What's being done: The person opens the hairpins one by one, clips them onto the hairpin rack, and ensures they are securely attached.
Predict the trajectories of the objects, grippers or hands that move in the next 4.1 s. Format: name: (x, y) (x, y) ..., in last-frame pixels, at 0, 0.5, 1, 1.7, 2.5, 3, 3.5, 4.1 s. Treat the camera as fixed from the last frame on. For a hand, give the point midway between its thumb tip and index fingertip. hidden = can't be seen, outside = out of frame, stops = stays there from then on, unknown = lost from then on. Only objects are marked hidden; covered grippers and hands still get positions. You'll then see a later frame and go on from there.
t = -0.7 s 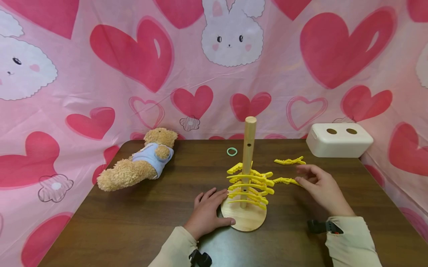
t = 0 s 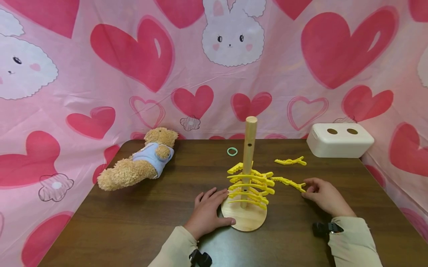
yellow hair clip: (289, 182) (287, 177) (284, 166) (281, 159) (258, 165) (254, 163) stops
right hand: (305, 189) (301, 176) (300, 170) (303, 166) (282, 171) (275, 171) (273, 171) (277, 166)

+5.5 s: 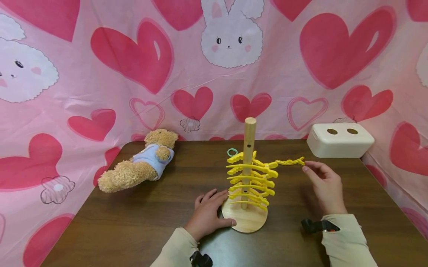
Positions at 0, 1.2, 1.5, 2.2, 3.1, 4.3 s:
yellow hair clip: (290, 162) (290, 162) (290, 165) (288, 172) (288, 178) (299, 154)
right hand: (307, 165) (303, 166) (305, 165) (305, 169) (306, 176) (312, 158)

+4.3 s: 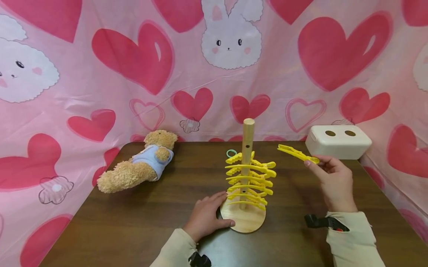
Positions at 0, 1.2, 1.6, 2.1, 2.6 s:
yellow hair clip: (298, 154) (258, 153) (252, 153) stops
right hand: (311, 159) (275, 159) (270, 159) (270, 157) (274, 153)

